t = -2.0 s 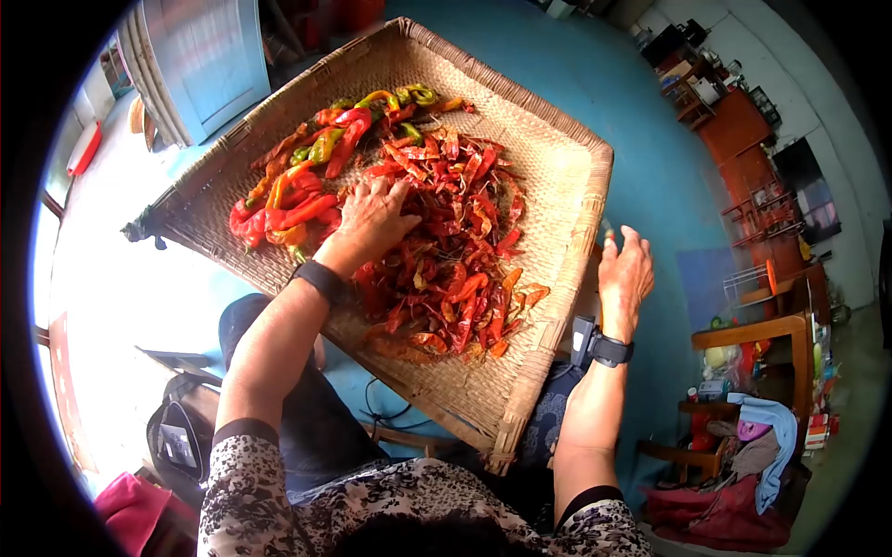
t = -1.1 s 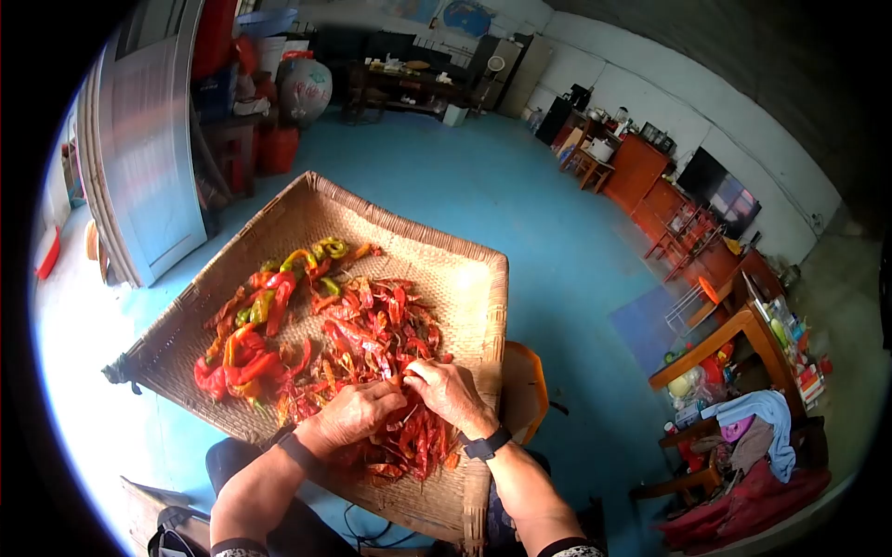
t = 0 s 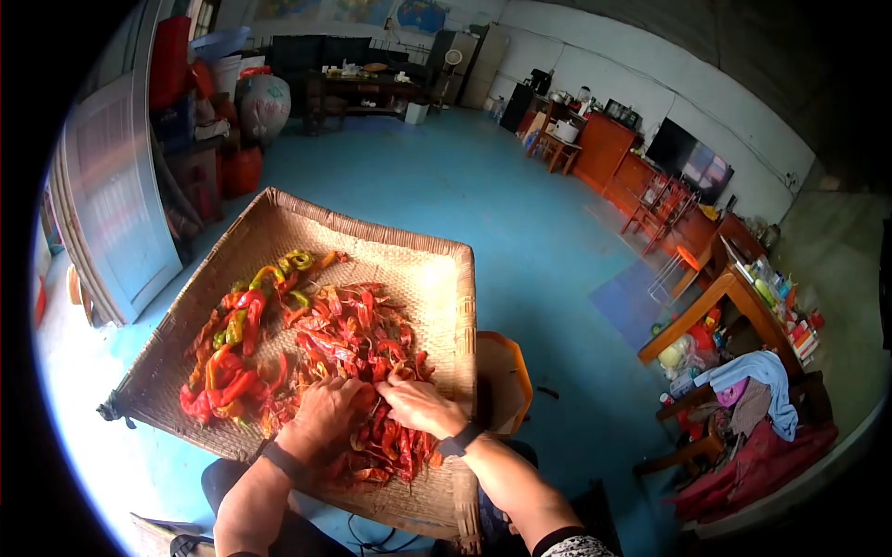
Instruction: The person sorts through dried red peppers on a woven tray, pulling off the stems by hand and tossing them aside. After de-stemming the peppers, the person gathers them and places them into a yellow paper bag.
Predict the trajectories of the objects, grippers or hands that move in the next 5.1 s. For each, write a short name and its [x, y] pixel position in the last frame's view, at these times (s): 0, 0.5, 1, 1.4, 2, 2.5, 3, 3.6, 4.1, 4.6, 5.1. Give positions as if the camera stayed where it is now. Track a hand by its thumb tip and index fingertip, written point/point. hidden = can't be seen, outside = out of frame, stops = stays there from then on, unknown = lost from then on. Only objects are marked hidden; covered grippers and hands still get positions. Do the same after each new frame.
yellow paper bag: [502, 383] [502, 383] [502, 383] [502, 383] [502, 383] [502, 383] [502, 383] [476, 391] [514, 382] stops
long red pepper: hidden [385, 387] [399, 362] [485, 348] hidden hidden hidden hidden hidden hidden hidden
dried orange-red pepper: hidden hidden hidden hidden hidden [391, 375] [489, 391] hidden hidden hidden hidden
curled dried red pepper: hidden hidden hidden hidden hidden hidden [325, 381] [497, 358] hidden hidden hidden
slender red peppers: hidden hidden hidden hidden hidden hidden hidden hidden [422, 406] [422, 406] [434, 380]
left hand: [350, 400]/[355, 385] [347, 396]/[346, 391] [347, 395]/[350, 386] [349, 402]/[361, 387] [340, 388]/[336, 379] [342, 389]/[341, 384] [326, 371]/[326, 368] [500, 354]/[498, 342] [308, 363]/[309, 346] [342, 394]/[334, 376] [329, 393]/[326, 375]
right hand: [395, 405]/[388, 390] [396, 378]/[389, 375] [422, 367]/[417, 359] [502, 353]/[501, 342] [377, 430]/[386, 427] [439, 367]/[448, 376] [522, 372]/[532, 353] [522, 388]/[520, 392] [538, 363]/[537, 360] [411, 413]/[420, 406] [430, 391]/[434, 383]

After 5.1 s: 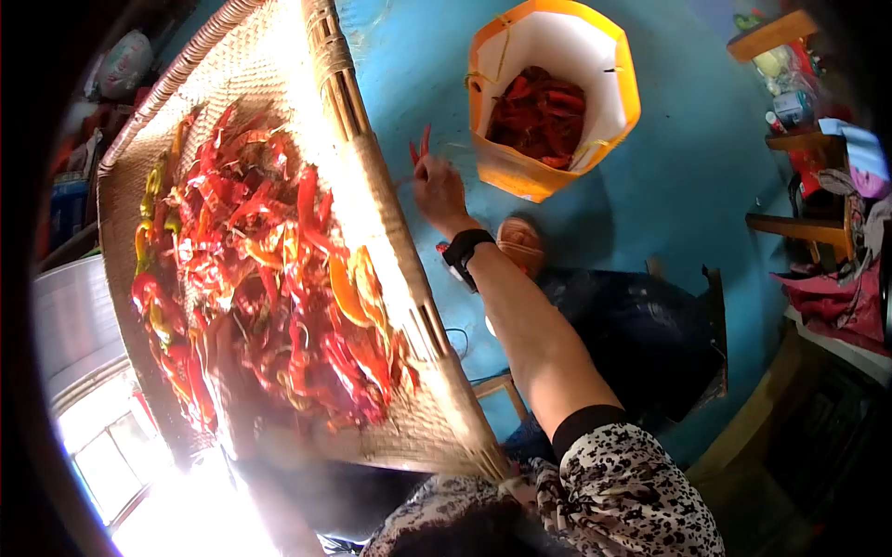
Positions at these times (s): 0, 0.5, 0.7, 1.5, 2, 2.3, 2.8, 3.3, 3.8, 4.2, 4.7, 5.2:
yellow paper bag: [549, 100] [549, 100] [549, 100] [549, 100] [549, 100] [549, 100] [549, 100] [549, 100] [473, 124] [367, 416] stops
slender red peppers: [420, 149] [138, 354] [200, 440] hidden hidden hidden hidden hidden hidden hidden hidden hidden
bunch of curved red peppers: [443, 249] [443, 249] [443, 249] [415, 239] [396, 220] [391, 242] [418, 199] [557, 96] hidden hidden hidden hidden
thin dried red pepper: [587, 148] [587, 148] [587, 148] [587, 148] [587, 148] [587, 148] [587, 148] [587, 148] [587, 148] [587, 148] [574, 148] [475, 30]
left hand: [237, 339]/[228, 308] [172, 386]/[196, 312] [195, 355]/[211, 326] [192, 368]/[199, 357] [202, 369]/[210, 357] [204, 366]/[208, 359] [212, 345]/[227, 336] [211, 337]/[221, 318] [215, 334]/[222, 319] [218, 339]/[225, 332] [218, 349]/[231, 346] [216, 339]/[226, 328]
right hand: [416, 172]/[417, 156] [218, 400]/[207, 361] [270, 454]/[269, 427] [418, 241]/[417, 234] [391, 229]/[391, 216] [390, 247]/[386, 242] [412, 165]/[414, 161] [504, 128]/[519, 98] [470, 222]/[464, 216] [589, 100]/[586, 96] [563, 170]/[569, 171] [513, 98]/[506, 90]

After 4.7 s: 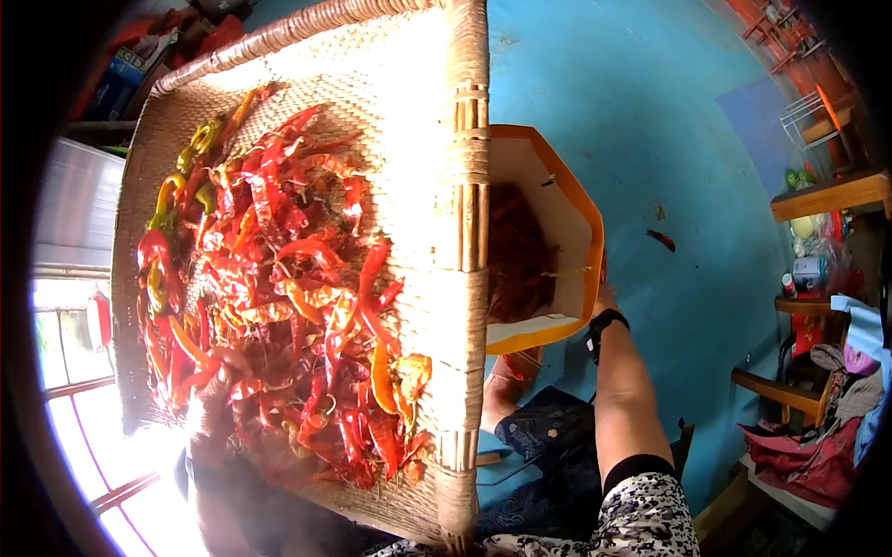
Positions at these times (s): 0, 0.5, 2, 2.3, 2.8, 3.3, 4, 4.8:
thin dried red pepper: [604, 272] [591, 170] hidden hidden hidden hidden hidden hidden
glossy red pepper: hidden [196, 354] [183, 404] [201, 429] [184, 390] [193, 382] [242, 412] [202, 397]
left hand: [219, 364]/[231, 362] [224, 361]/[237, 352] [200, 426]/[216, 413] [221, 457]/[236, 443] [185, 398]/[199, 393] [208, 395]/[221, 392] [258, 444]/[272, 435] [214, 412]/[223, 407]
right hand: [586, 289]/[591, 291] [591, 244]/[587, 231] [438, 455]/[434, 430] [273, 473]/[253, 424] [282, 433]/[277, 394] [262, 465]/[271, 423] [273, 448]/[271, 401] [371, 429]/[397, 411]

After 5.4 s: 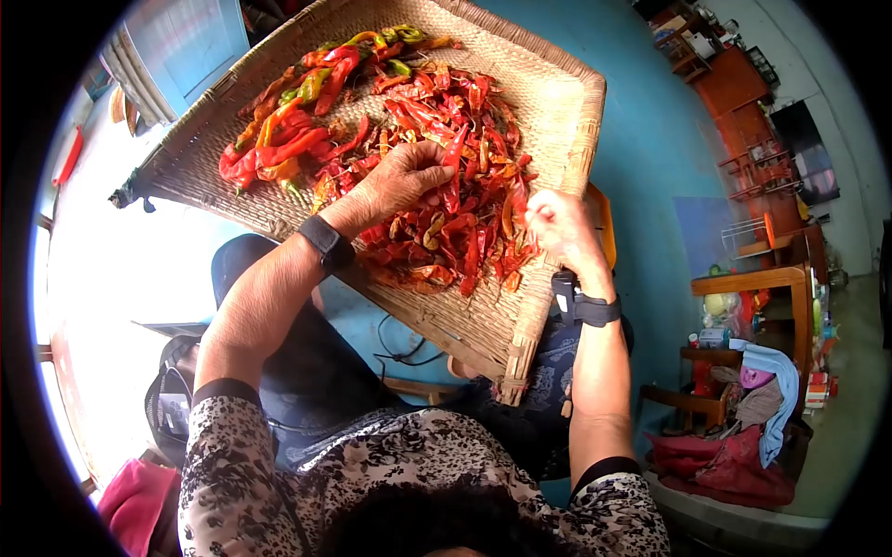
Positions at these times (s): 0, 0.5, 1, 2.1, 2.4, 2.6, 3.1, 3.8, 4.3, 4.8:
glossy red pepper: [453, 153] [479, 162] [606, 168] hidden hidden hidden hidden hidden hidden hidden
wrinkled dried red pepper: hidden hidden hidden [499, 224] [581, 165] [625, 163] hidden hidden hidden hidden
dark dried red pepper: hidden hidden hidden hidden [436, 161] [448, 164] [471, 187] [599, 191] hidden hidden
left hand: [456, 167]/[449, 174] [471, 173]/[462, 191] [471, 221]/[466, 199] [437, 164]/[431, 157] [442, 169]/[434, 163] [447, 172]/[446, 165] [468, 192]/[472, 181] [403, 181]/[402, 148] unknown
right hand: [531, 211]/[534, 212] [576, 180]/[585, 169] [604, 160]/[598, 165] [502, 203]/[504, 197] [595, 157]/[594, 151] [639, 162]/[640, 156] [482, 194]/[483, 178] [613, 181]/[623, 169] [563, 172]/[562, 160] [541, 184]/[539, 176]

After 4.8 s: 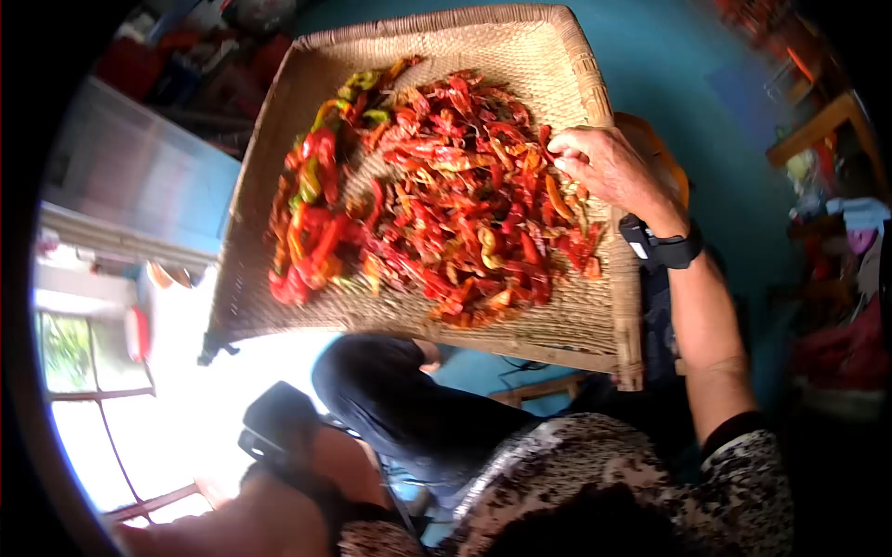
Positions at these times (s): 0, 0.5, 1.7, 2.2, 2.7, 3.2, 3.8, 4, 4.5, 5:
small dried red pepper: hidden hidden hidden hidden [516, 146] [617, 89] hidden hidden hidden hidden
dried brownish pepper: hidden hidden hidden hidden hidden [437, 175] [482, 175] [573, 107] hidden hidden
right hand: [562, 159]/[556, 150] [546, 163]/[545, 152] [546, 145]/[543, 132] [529, 182]/[519, 167] [522, 153]/[521, 146] [632, 91]/[629, 82] [502, 170]/[497, 156] [583, 114]/[581, 102] [524, 156]/[517, 145] [519, 168]/[513, 162]

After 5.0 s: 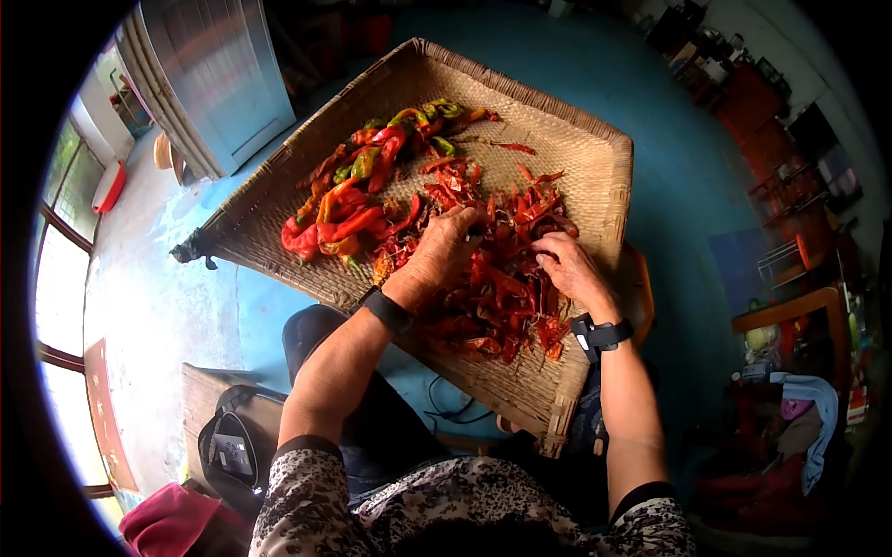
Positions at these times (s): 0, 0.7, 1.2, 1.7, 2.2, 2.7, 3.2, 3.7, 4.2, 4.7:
dried red pepper: [537, 256] [589, 233] hidden hidden hidden hidden hidden hidden hidden hidden
pointed dried red pepper: hidden hidden hidden [556, 281] [594, 241] hidden hidden hidden hidden hidden
dried red peppers with stem: hidden hidden hidden hidden hidden hidden [561, 250] [631, 234] [644, 244] hidden
left hand: [474, 235]/[485, 217] [478, 235]/[485, 218] [486, 238]/[490, 226] [474, 236]/[483, 219] [483, 239]/[493, 218] [508, 307]/[515, 276] [481, 264]/[491, 243] [480, 257]/[486, 235] [481, 242]/[474, 237] [478, 239]/[470, 234]
right hand: [541, 249]/[538, 243] [590, 233]/[589, 224] [548, 281]/[560, 279] [554, 269]/[555, 265] [608, 245]/[603, 240] [606, 248]/[609, 232] [567, 259]/[574, 259] [657, 230]/[648, 225] [669, 234]/[669, 235] [659, 239]/[678, 226]

